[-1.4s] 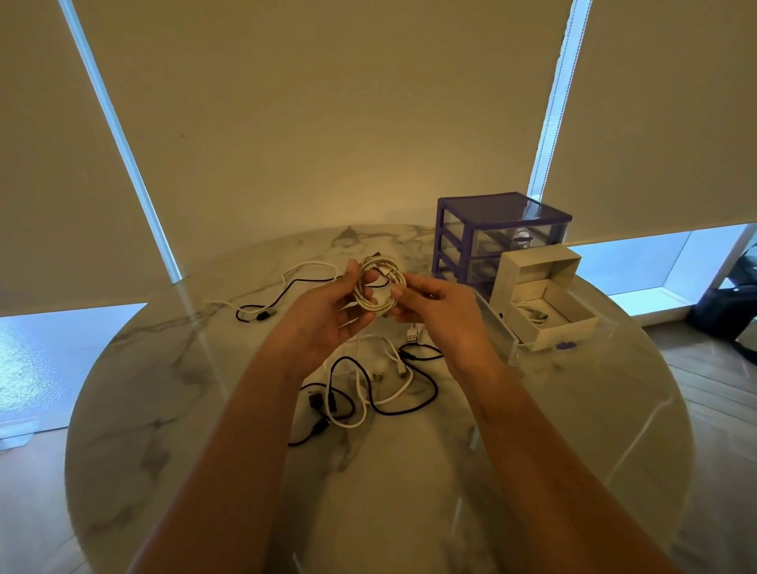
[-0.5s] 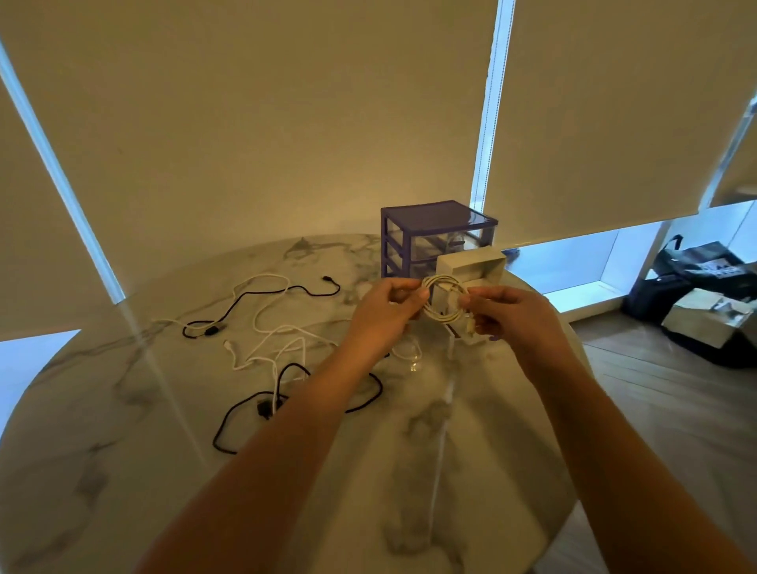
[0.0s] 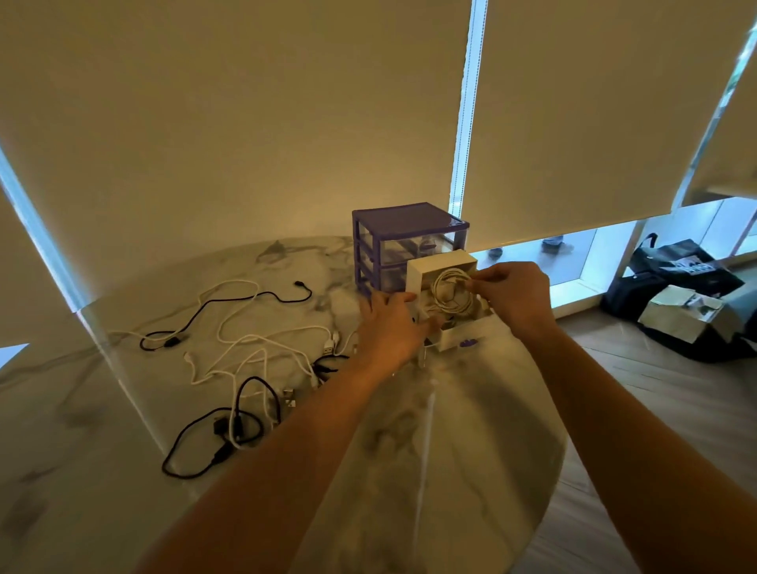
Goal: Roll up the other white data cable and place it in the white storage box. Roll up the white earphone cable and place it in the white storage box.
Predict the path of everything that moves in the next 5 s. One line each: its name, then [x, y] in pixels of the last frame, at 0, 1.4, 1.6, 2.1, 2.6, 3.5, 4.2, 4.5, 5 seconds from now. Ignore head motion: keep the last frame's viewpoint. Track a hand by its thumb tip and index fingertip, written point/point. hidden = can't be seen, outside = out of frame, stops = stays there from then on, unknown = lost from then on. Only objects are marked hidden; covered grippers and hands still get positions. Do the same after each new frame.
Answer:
thick white data cable: [453, 292] [441, 312] stops
thin white earphone cable: [339, 343] [339, 343] [343, 347] [296, 282] [268, 309] [249, 300] [270, 304] stops
left hand: [442, 313]/[410, 290] [337, 335]/[335, 332] [348, 343]/[340, 337] [288, 293]/[297, 288] [265, 281]/[285, 310] [222, 271]/[249, 261] [264, 290]/[285, 307] [268, 292]/[289, 314] [265, 298]/[260, 319]
right hand: [469, 277]/[474, 271] [360, 350]/[365, 348] [360, 346]/[370, 344] [316, 256]/[312, 256] [284, 290]/[284, 282] [266, 334]/[262, 327] [287, 287]/[292, 307] [286, 286]/[293, 300] [283, 299]/[279, 297]

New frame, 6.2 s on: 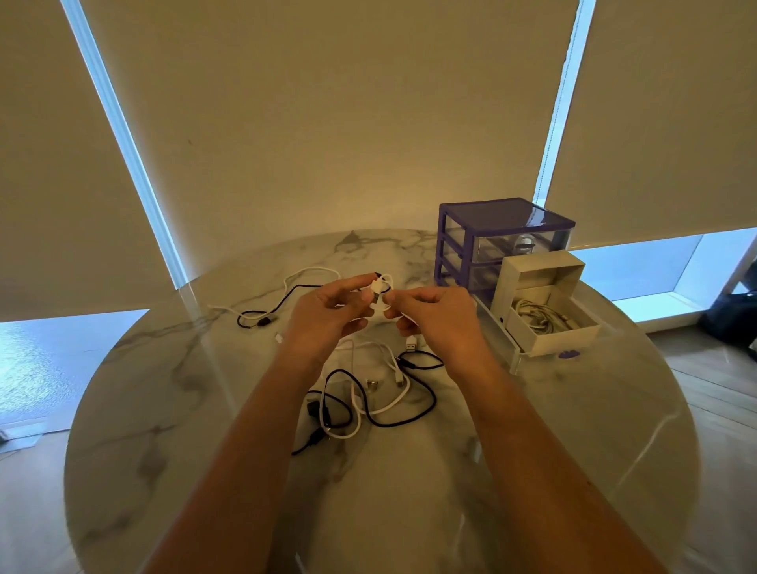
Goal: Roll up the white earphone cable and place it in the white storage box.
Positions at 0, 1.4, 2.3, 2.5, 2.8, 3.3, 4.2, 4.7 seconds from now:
thin white earphone cable: [381, 295] [378, 292] [396, 296] [394, 295] [391, 294] [365, 297] [373, 298] [378, 288]
left hand: [371, 289]/[376, 272] [356, 283]/[361, 282] [381, 291]/[384, 293] [378, 289]/[383, 291] [372, 286]/[377, 287] [346, 273]/[350, 274] [362, 281]/[365, 282] [366, 283]/[370, 284]
right hand: [392, 290]/[387, 297] [409, 285]/[405, 281] [419, 279]/[404, 273] [410, 282]/[393, 281] [384, 300]/[372, 287] [388, 353]/[374, 328] [377, 319]/[376, 309] [396, 285]/[394, 281]

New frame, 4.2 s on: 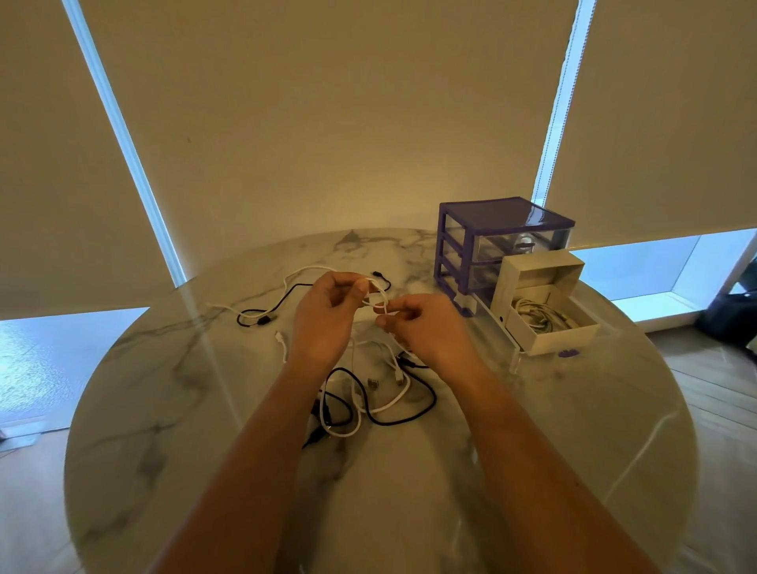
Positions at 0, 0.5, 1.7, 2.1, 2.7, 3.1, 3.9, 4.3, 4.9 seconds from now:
left hand: [363, 279]/[366, 280] [366, 281]/[371, 283] [371, 288]/[378, 288] [373, 287]/[380, 286] [365, 279]/[367, 280] [343, 277]/[351, 273] [370, 298]/[372, 289] [376, 300]/[380, 293] [374, 298]/[379, 287]
right hand: [378, 317]/[376, 308] [396, 284]/[394, 279] [411, 283]/[406, 278] [396, 291]/[382, 290] [372, 324]/[383, 293] [383, 345]/[367, 322] [387, 308]/[382, 291] [397, 306]/[392, 294] [379, 304]/[375, 293]

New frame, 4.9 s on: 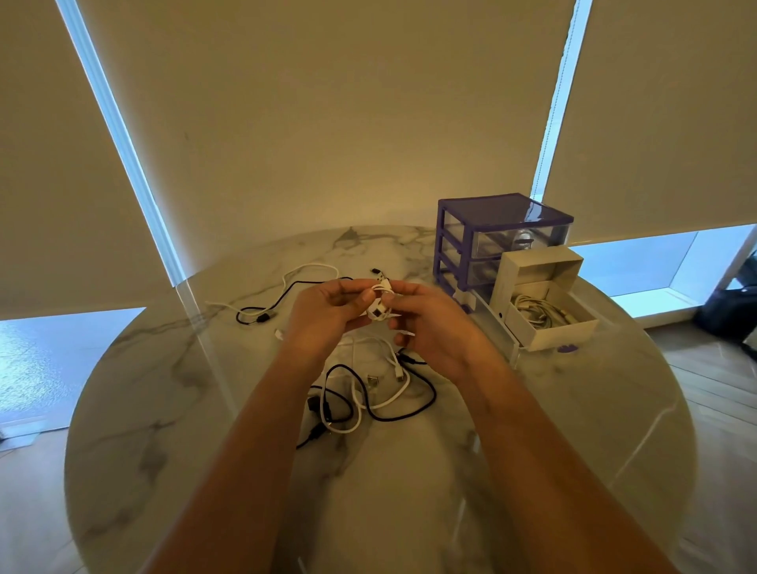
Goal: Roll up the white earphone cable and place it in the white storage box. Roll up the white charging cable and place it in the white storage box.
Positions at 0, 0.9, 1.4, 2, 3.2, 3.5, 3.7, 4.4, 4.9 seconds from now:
thin white earphone cable: [381, 301] [382, 300] [378, 296] [440, 299] [538, 313] stops
white charging cable: [339, 387] [339, 387] [339, 387] [339, 387] [339, 387] [339, 387] [339, 387] [339, 387] [341, 321]
left hand: [374, 294]/[378, 283] [375, 281]/[382, 281] [373, 292]/[377, 283] [441, 285]/[453, 297] [531, 310]/[510, 302] [520, 306]/[513, 303] [486, 293]/[484, 297] [322, 315]/[325, 312] [321, 320]/[315, 323]
right hand: [379, 300]/[374, 290] [384, 294]/[385, 291] [385, 294]/[381, 285] [450, 305]/[446, 296] [550, 301]/[558, 309] [549, 296]/[557, 310] [531, 283]/[531, 288] [381, 328]/[387, 337] [391, 318]/[396, 320]

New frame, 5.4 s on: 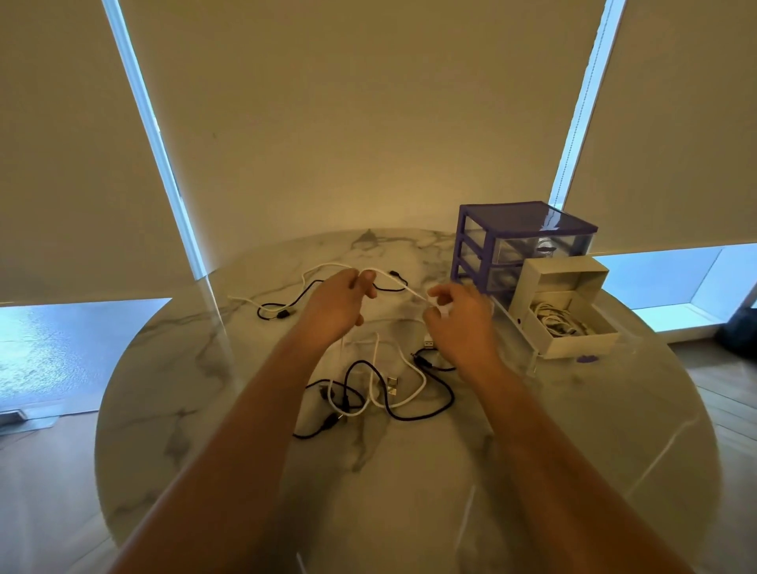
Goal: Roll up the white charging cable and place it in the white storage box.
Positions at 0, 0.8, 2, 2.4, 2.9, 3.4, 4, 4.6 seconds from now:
white charging cable: [384, 278] [416, 276] [367, 297] [395, 295] [394, 288] [355, 282] [384, 292] [379, 297]
left hand: [369, 267]/[373, 296] [349, 272]/[361, 295] [338, 255]/[356, 239] [368, 282]/[384, 293] [376, 279]/[387, 295] [322, 253]/[343, 243] [373, 279]/[391, 287] [366, 274]/[370, 291]
right hand: [428, 307]/[428, 294] [505, 259]/[498, 269] [382, 307]/[367, 300] [393, 286]/[412, 300] [412, 279]/[409, 275] [387, 303]/[390, 300] [413, 279]/[401, 290] [399, 299]/[389, 298]

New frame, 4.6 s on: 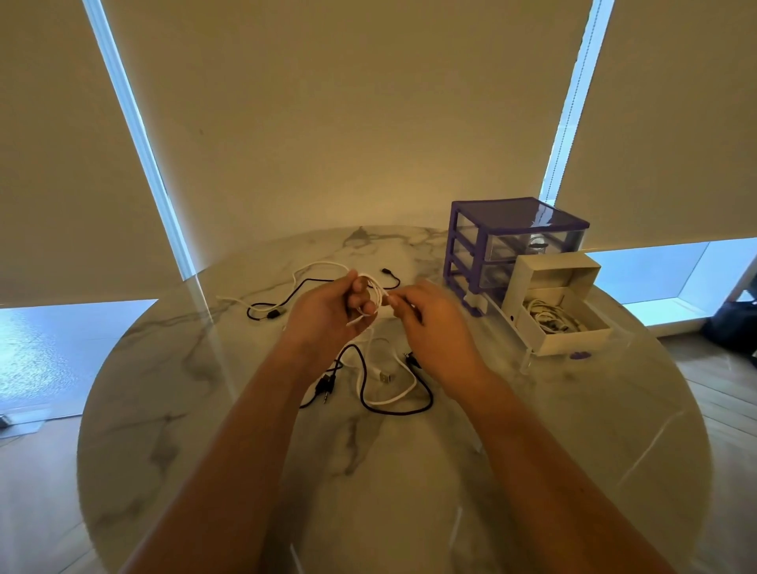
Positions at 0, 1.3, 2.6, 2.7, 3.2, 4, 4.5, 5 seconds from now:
white charging cable: [370, 296] [389, 296] [386, 300] [390, 299] [351, 268] [401, 293] [372, 282] [351, 270]
left hand: [357, 272]/[362, 290] [384, 285]/[396, 271] [385, 291]/[387, 298] [381, 289]/[390, 298] [334, 264]/[342, 258] [384, 289]/[390, 282] [358, 275]/[360, 269] [330, 267]/[333, 257]
right hand: [391, 297]/[381, 296] [401, 293]/[397, 303] [401, 288]/[398, 286] [404, 285]/[402, 283] [391, 312]/[386, 307] [414, 277]/[395, 285] [383, 335]/[386, 311] [418, 343]/[411, 324]

